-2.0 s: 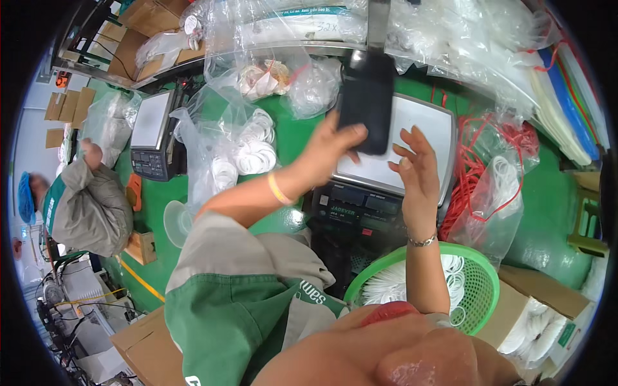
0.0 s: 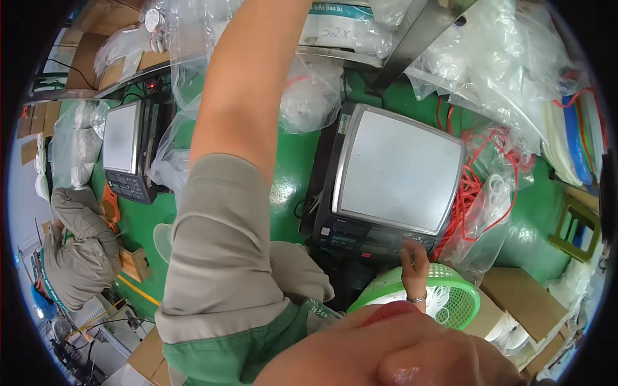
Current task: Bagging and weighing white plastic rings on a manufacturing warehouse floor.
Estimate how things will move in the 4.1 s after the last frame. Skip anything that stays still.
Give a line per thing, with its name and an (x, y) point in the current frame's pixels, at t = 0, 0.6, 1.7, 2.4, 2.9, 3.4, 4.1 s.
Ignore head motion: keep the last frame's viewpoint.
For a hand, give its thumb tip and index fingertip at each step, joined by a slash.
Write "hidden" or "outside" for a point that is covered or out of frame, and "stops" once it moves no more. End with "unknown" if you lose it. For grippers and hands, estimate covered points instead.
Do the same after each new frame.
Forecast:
clear plastic bag: hidden hidden hidden hidden (445, 381) outside (399, 372)
left hand: outside (354, 2)/(359, 1) outside (373, 381)/(377, 373) outside/(387, 380) outside outside/(411, 379)
right hand: (405, 252)/(405, 243) (402, 254)/(403, 246) (432, 313)/(431, 312) (399, 315)/(398, 317) outside outside outside/(426, 375)

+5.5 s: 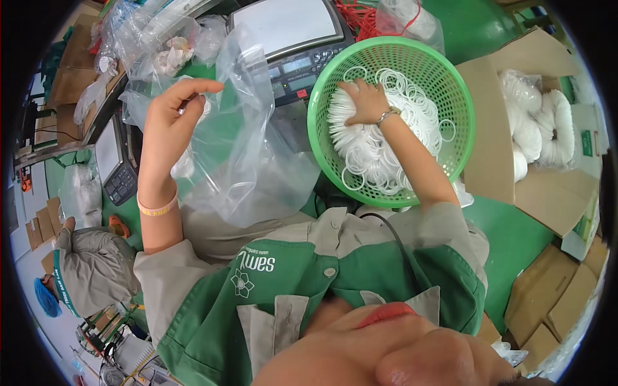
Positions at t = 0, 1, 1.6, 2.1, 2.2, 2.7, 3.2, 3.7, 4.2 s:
clear plastic bag: (246, 145) (253, 173) (309, 160) (340, 158) (339, 159) (304, 137) (243, 141) (257, 122) (269, 151)
handful of white plastic rings: (348, 108) (346, 109) (443, 100) (408, 110) (392, 105) (318, 146) (291, 129) (262, 112) (257, 156)
single white plastic ring: hidden hidden hidden (334, 246) (334, 246) (315, 214) (308, 202) (307, 212) hidden
left hand: (196, 100)/(216, 87) (231, 92)/(261, 57) (315, 75)/(326, 45) (351, 95)/(369, 62) (360, 107)/(378, 68) (292, 89)/(300, 39) (203, 87)/(206, 37) (151, 111)/(147, 76) (172, 113)/(168, 60)
right hand: (349, 121)/(340, 81) (349, 116)/(342, 98) (457, 105)/(449, 91) (435, 115)/(413, 88) (406, 114)/(399, 89) (367, 103)/(360, 96) (316, 211)/(308, 205) (308, 207)/(308, 204) (346, 132)/(333, 118)

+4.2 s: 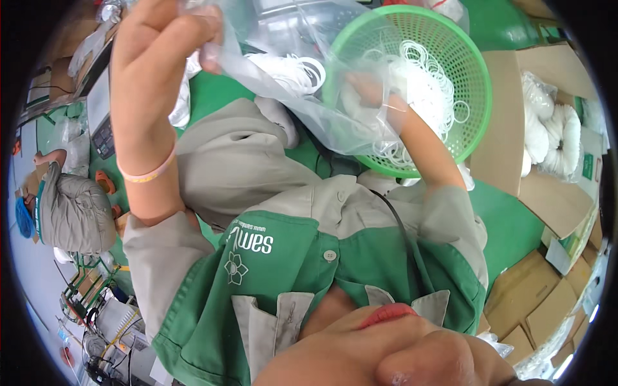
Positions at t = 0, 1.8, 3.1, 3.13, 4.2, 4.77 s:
clear plastic bag: (299, 72) outside outside outside outside outside
handful of white plastic rings: (285, 74) outside outside outside hidden hidden
right hand: (358, 93)/(345, 77) (510, 31)/(495, 19) (414, 108)/(432, 82) (414, 108)/(433, 81) outside outside

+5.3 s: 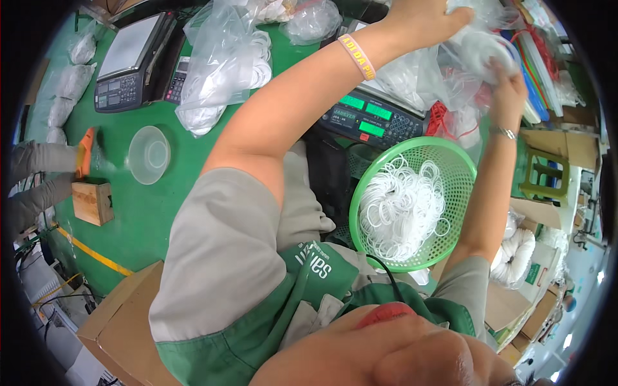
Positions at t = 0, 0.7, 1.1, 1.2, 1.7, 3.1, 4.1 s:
clear plastic bag: (420, 77) (421, 90) (419, 83) (425, 75) (403, 71) (413, 78) (398, 73)
neat stack of white plastic rings: (483, 53) (504, 96) (494, 86) (483, 73) (433, 30) (443, 32) (456, 2)
left hand: (477, 20)/outside (505, 50)/(518, 48) (496, 48)/(511, 48) (482, 19)/(496, 17) (431, 24)/(436, 31) (437, 27)/(444, 16) outside
right hand: (498, 62)/(497, 53) (538, 109)/(527, 83) (533, 95)/(519, 77) (522, 74)/(507, 59) (410, 62)/(411, 48) (457, 63)/(457, 52) (453, 184)/(456, 169)

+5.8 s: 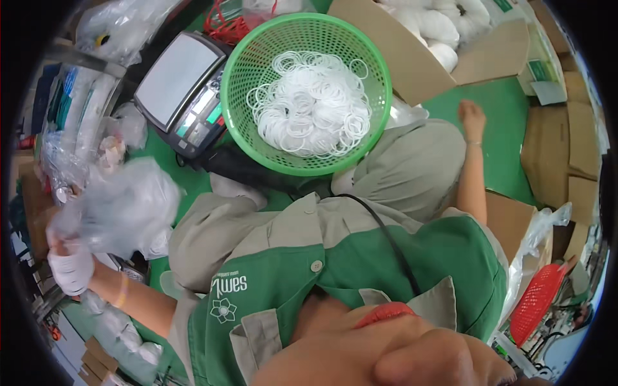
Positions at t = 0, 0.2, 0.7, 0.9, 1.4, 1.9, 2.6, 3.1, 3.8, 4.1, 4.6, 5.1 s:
clear plastic bag: (130, 207) (142, 223) (150, 227) stops
clear plastic bag: hidden hidden hidden hidden (445, 99) (385, 72) (283, 115) (284, 97) (268, 90) (254, 100) (258, 112) (262, 108)
neat stack of white plastic rings: (71, 268) (113, 257) (77, 241) (93, 182) (179, 122) (288, 107) (266, 83) (304, 72) (276, 72) (254, 90) (249, 109) (250, 104)
left hand: (72, 226)/(68, 223) (99, 251)/(101, 243) (69, 237)/(63, 225) (82, 162)/(78, 145) (197, 85)/(197, 65) (320, 77)/(304, 12) (248, 76)/(241, 68) (254, 61)/(246, 75) (195, 63)/(216, 51) (182, 78)/(188, 70) (193, 90)/(194, 67) (210, 96)/(226, 82)
right hand: (458, 103)/(455, 101) (419, 150)/(416, 152) (406, 151)/(403, 152) (411, 150)/(407, 151) (484, 115)/(477, 113) (427, 49)/(418, 49) (294, 77)/(276, 52) (311, 72)/(304, 65) (285, 75)/(276, 60) (307, 78)/(302, 49) (332, 109)/(324, 76) (335, 90)/(335, 69)

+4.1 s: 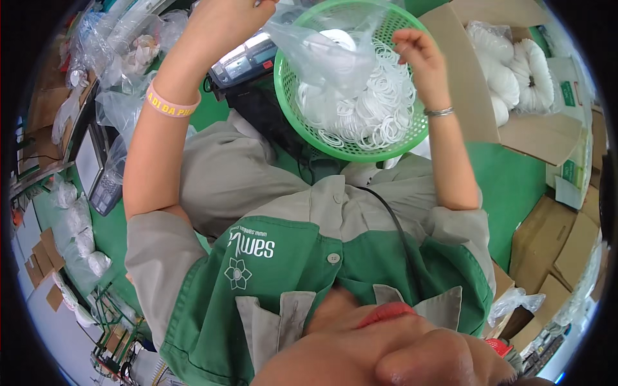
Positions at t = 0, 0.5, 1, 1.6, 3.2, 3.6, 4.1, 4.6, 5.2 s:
clear plastic bag: (328, 58) (324, 70) (329, 68) (354, 71) outside outside (193, 8) stops
neat stack of white plastic rings: (333, 48) (315, 64) (318, 60) hidden hidden hidden hidden hidden hidden
handful of white plastic rings: hidden (385, 82) (391, 73) (379, 25) outside outside (187, 4) stops
left hand: (269, 1)/outside (271, 18)/outside (285, 33)/(305, 28) (358, 38)/outside unknown
right hand: (381, 65)/(389, 37) (381, 104)/(388, 71) (392, 88)/(402, 70) (383, 27)/(368, 23) unknown

